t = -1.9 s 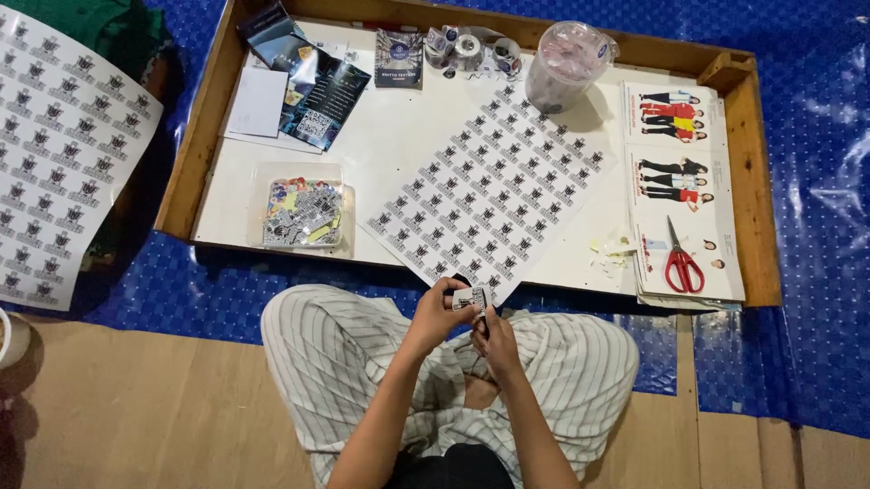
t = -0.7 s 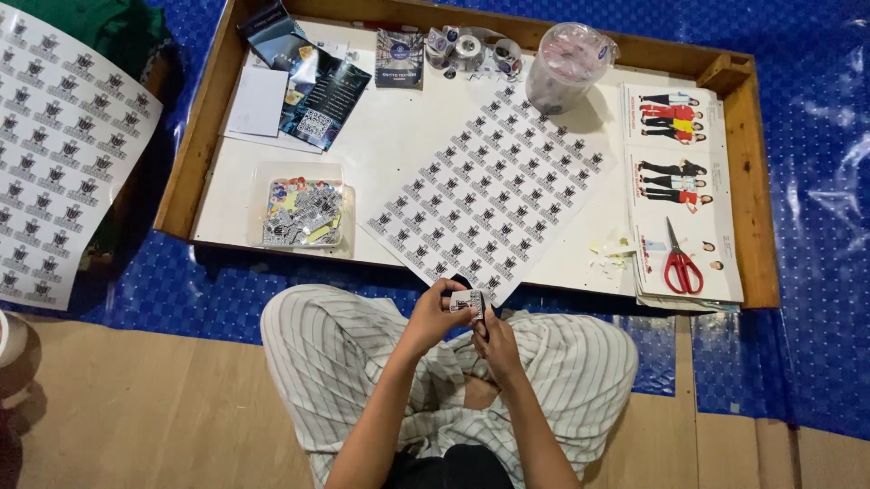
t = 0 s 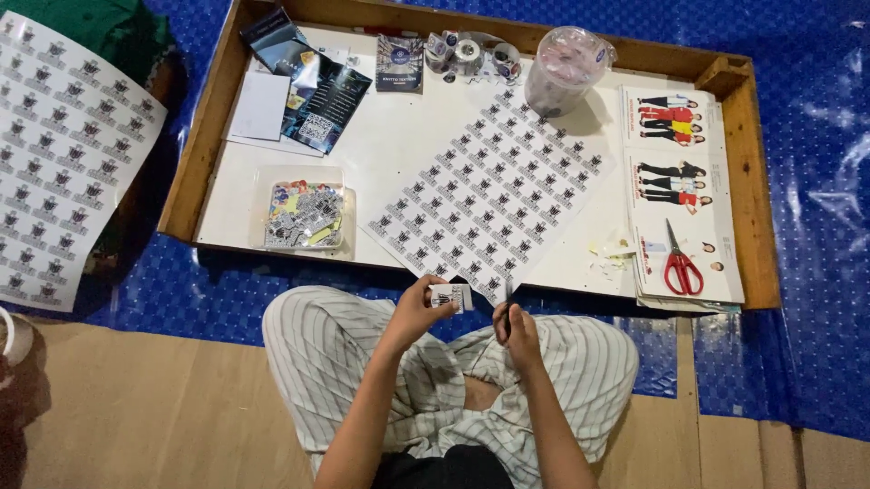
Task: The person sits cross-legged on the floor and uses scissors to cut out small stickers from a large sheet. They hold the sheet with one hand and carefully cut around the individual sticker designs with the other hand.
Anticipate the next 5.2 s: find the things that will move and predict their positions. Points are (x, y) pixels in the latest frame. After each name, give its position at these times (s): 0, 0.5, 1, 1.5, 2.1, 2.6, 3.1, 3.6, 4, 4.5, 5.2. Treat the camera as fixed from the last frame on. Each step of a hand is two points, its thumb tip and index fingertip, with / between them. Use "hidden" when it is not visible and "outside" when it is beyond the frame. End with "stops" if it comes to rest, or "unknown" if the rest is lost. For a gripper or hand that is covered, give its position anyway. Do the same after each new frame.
small black-and-white logo sticker: (449, 296) (460, 304) (438, 295) (453, 301) (480, 326) (476, 321) (453, 294) (463, 302) (464, 309) stops
black scissors: (506, 312) (524, 286) (630, 266) (625, 276) (502, 306) (511, 308) (478, 332) stops
left hand: (455, 307)/(447, 289) (459, 318)/(453, 299) (445, 302)/(442, 291) (452, 307)/(454, 294) (479, 341)/(475, 318) (469, 322)/(461, 317) (460, 303)/(453, 293) (469, 309)/(466, 306) (478, 314)/(458, 307) (477, 314)/(467, 309) (480, 317)/(469, 314)
right hand: (519, 301)/(496, 320) (497, 290)/(503, 285) (613, 262)/(621, 260) (611, 264)/(606, 265) (483, 311)/(488, 321) (499, 309)/(495, 327) (488, 317)/(468, 338) (487, 322)/(466, 347) (495, 321)/(473, 346) stops

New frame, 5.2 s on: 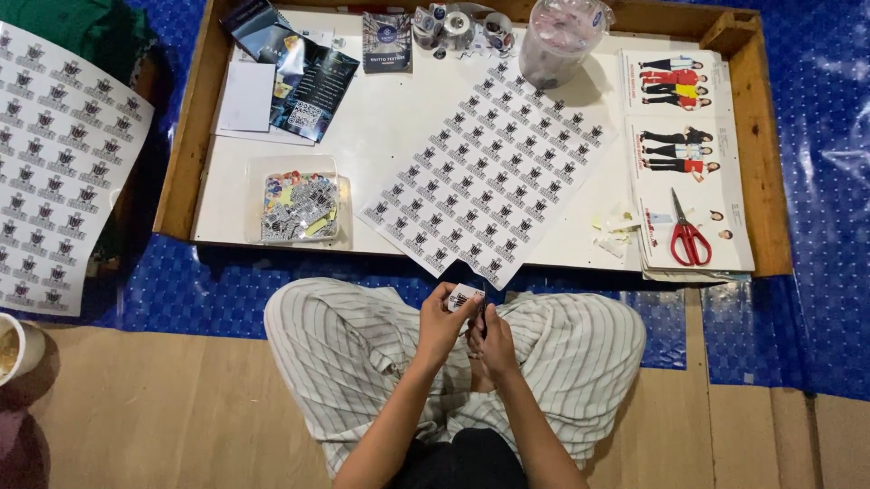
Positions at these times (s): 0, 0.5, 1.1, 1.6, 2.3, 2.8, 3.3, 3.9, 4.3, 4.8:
small black-and-white logo sticker: (465, 299) (462, 296) (460, 288) (463, 282) stops
left hand: (480, 301)/(469, 297) (478, 301)/(466, 292) (477, 298)/(464, 286) (476, 294)/(463, 282) stops

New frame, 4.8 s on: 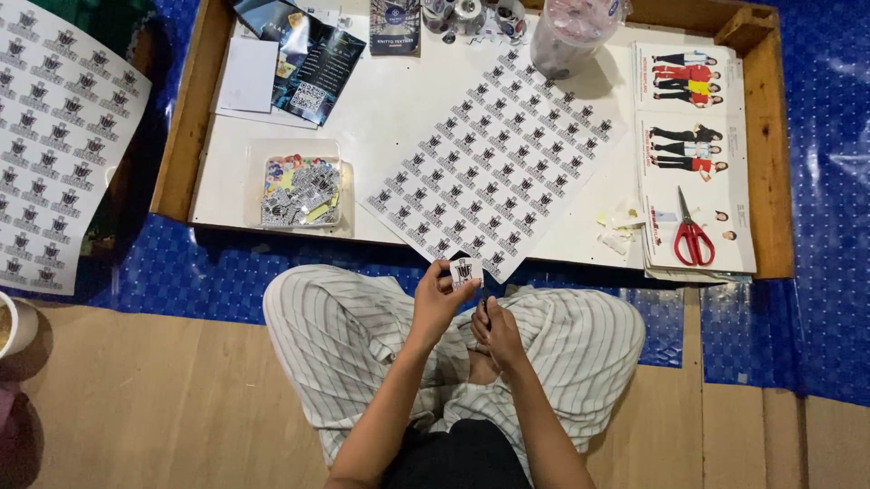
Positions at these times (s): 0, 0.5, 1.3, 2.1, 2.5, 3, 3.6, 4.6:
small black-and-white logo sticker: (466, 272) (472, 264) (479, 262) (484, 263) (484, 265) (481, 268) (480, 275) (475, 269)
left hand: (483, 282)/(465, 270) (475, 275)/(461, 272) (482, 283)/(474, 259) (485, 284)/(481, 256) (483, 285)/(483, 257) (484, 282)/(482, 259) stops

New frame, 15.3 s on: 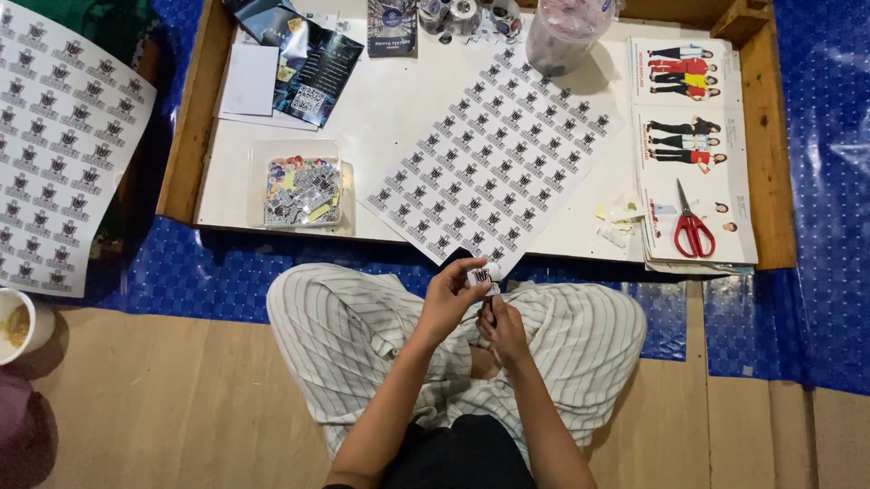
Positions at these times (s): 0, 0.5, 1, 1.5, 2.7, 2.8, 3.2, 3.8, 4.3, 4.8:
small black-and-white logo sticker: (484, 277) (490, 281) (494, 281) (471, 275) (471, 305) (467, 303) (464, 307) (466, 308) (473, 304) (456, 285)
black scissors: (489, 307) (493, 308) (493, 308) (519, 301) (641, 234) (644, 236) (598, 245) (499, 282) (509, 282) (466, 315)
left hand: (489, 286)/(487, 264) (484, 282)/(480, 270) (489, 284)/(486, 280) (464, 275)/(457, 269) (466, 302)/(463, 292) (464, 300)/(461, 291) (461, 298)/(460, 286) (466, 303)/(462, 292) (470, 301)/(470, 296) (460, 290)/(456, 273)
right hand: (500, 291)/(492, 322) (498, 293)/(496, 321) (503, 292)/(498, 321) (534, 285)/(510, 307) (614, 225)/(622, 230) (618, 226)/(627, 235) (573, 247)/(570, 255) (475, 296)/(482, 293) (483, 289)/(489, 287) (473, 300)/(461, 319)

